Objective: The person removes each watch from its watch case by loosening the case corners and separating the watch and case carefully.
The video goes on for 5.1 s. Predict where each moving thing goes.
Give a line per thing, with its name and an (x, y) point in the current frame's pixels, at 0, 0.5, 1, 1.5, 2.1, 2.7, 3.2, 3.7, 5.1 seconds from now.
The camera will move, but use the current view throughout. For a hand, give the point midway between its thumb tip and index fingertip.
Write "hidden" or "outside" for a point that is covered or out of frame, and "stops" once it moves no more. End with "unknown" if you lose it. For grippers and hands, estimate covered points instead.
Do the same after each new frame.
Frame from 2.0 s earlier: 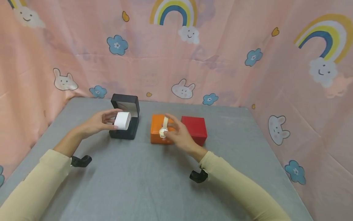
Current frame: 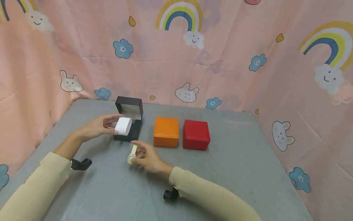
cream-strap wristwatch: (132, 157) (130, 161) (128, 163) (128, 163) stops

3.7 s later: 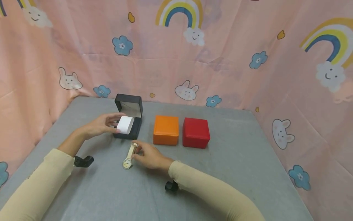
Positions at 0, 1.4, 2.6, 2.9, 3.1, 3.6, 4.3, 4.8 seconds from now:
left hand: (129, 123) (130, 121) (131, 123) (132, 123) (132, 124) (133, 124) (133, 122) (136, 118)
right hand: (137, 148) (143, 146) (144, 147) (144, 148) (144, 148) (148, 147) (151, 145) (162, 139)

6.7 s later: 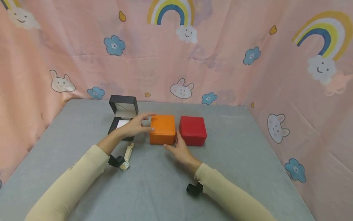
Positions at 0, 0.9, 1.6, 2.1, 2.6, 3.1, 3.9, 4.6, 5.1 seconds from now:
left hand: (161, 121) (162, 126) (164, 126) (164, 125) (164, 123) (164, 120) (164, 114) (159, 103) (157, 104)

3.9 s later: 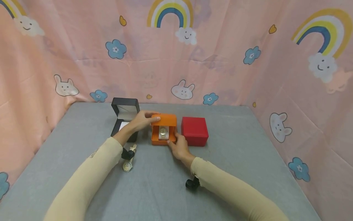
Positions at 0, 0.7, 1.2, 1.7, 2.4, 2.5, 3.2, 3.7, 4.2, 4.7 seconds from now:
left hand: (165, 115) (160, 104) (158, 105) (157, 110) (157, 116) (158, 118) (165, 126) (167, 129) stops

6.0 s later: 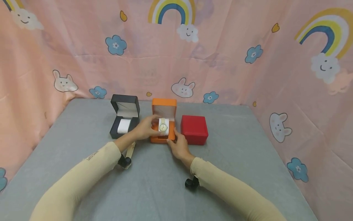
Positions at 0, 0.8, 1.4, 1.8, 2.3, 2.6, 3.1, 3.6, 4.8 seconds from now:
peach-strap wristwatch: (163, 127) (160, 120) (158, 124) (156, 124) (156, 126) (155, 125) (156, 128) (158, 129) (161, 131)
white watch cushion: (164, 126) (161, 121) (160, 124) (158, 125) (157, 127) (156, 127) (157, 129) (159, 131) (161, 133)
left hand: (168, 125) (165, 119) (163, 122) (162, 123) (160, 124) (159, 124) (160, 127) (162, 128) (165, 130)
right hand: (176, 133) (176, 133) (176, 132) (175, 131) (175, 128) (176, 126) (171, 126) (164, 129) (163, 132)

